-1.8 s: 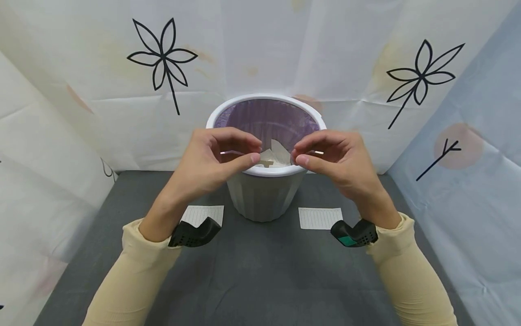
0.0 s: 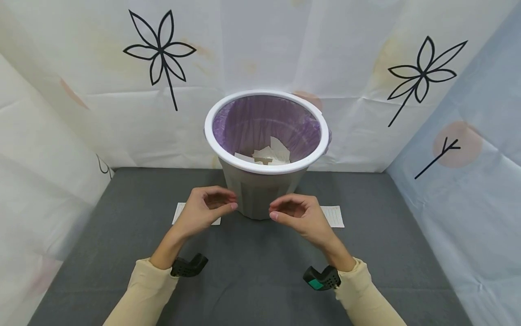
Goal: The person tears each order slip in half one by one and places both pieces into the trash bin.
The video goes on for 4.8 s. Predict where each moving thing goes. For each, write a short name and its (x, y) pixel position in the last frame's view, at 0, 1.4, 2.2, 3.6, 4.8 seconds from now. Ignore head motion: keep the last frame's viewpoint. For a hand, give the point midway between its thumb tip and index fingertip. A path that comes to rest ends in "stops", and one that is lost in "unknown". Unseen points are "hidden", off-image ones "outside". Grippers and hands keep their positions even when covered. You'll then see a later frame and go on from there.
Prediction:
white lined order slip: (181, 213) (181, 213) (201, 212) (200, 221) hidden
left hand: (234, 203) (186, 208) (189, 213) (193, 216) (201, 208)
right hand: (271, 214) (231, 236) (205, 225) (205, 217) (216, 209)

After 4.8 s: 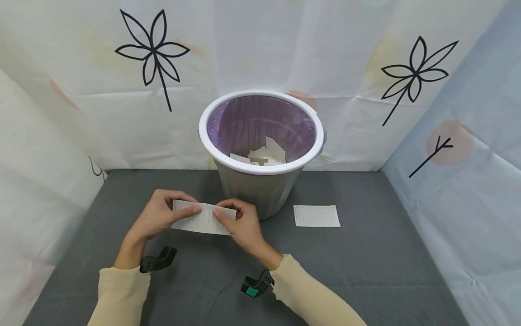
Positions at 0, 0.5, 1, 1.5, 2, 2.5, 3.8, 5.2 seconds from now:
white lined order slip: (204, 218) (226, 217) (250, 215) (261, 220) (268, 221) (271, 220) (268, 211) (263, 203)
left hand: (196, 209) (215, 208) (237, 207) (258, 208) (266, 210) (268, 208) (266, 196) (263, 185)
right hand: (212, 211) (238, 206) (263, 206) (274, 209) (273, 211) (272, 209) (269, 198) (271, 192)

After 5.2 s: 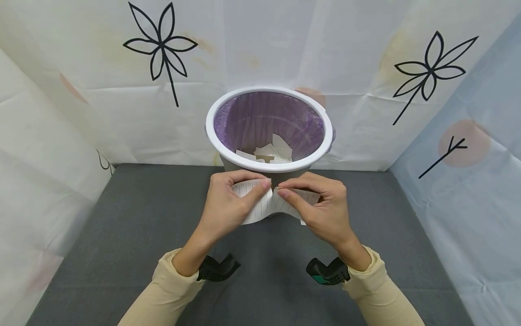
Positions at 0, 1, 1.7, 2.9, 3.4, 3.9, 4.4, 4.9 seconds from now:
white lined order slip: (270, 202) (268, 198) (265, 196) (235, 167) (238, 122) (245, 94) (250, 89) (253, 99)
left hand: (270, 184) (265, 179) (263, 176) (245, 140) (249, 92) (257, 64) (260, 62) (261, 74)
right hand: (278, 191) (285, 188) (294, 189) (327, 152) (333, 107) (311, 73) (289, 75) (285, 82)

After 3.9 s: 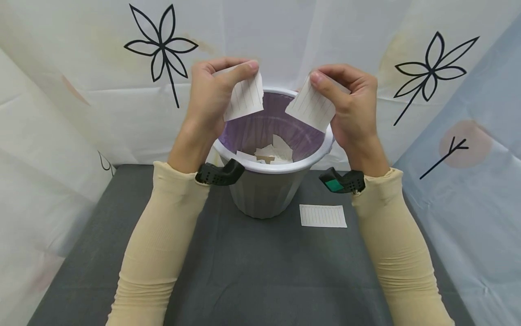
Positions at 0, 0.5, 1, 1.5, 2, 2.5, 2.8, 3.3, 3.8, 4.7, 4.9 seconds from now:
white lined order slip: (245, 95) (250, 90) (253, 100) (258, 108) (258, 111) (260, 115) (259, 115) (258, 124) (257, 153) stops
left hand: (257, 65) (260, 63) (261, 75) (261, 87) (259, 94) (262, 98) (262, 98) (263, 97) (266, 93) (266, 96) (264, 106)
right hand: (311, 74) (289, 76) (285, 83) (282, 89) (280, 92) (280, 94) (279, 94) (278, 94) (279, 92) (289, 100) (293, 108)

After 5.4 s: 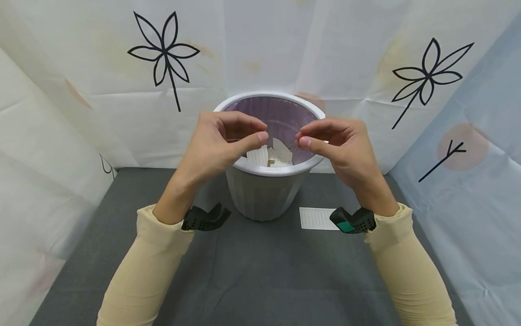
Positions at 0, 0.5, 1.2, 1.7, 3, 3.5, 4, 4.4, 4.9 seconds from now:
left hand: (265, 134) (280, 166) (304, 207) (309, 219) (311, 228) (307, 222) (309, 219) stops
right hand: (301, 138) (312, 161) (328, 184) (330, 192) (337, 209) (334, 211) (333, 216) (333, 218) (332, 224)

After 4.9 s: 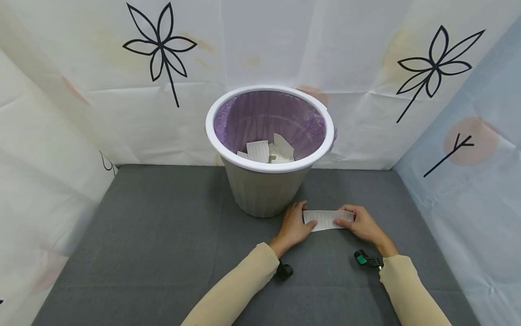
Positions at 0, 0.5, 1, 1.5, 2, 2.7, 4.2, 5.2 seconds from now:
white lined order slip: (327, 219) (324, 222) (314, 223) (298, 221) (280, 212) (268, 211) (278, 210) (270, 210)
left hand: (312, 213) (316, 219) (309, 219) (293, 214) (274, 206) (262, 203) (280, 200) (276, 196)
right hand: (334, 221) (327, 223) (320, 219) (309, 217) (297, 208) (291, 204) (287, 200) (279, 200)

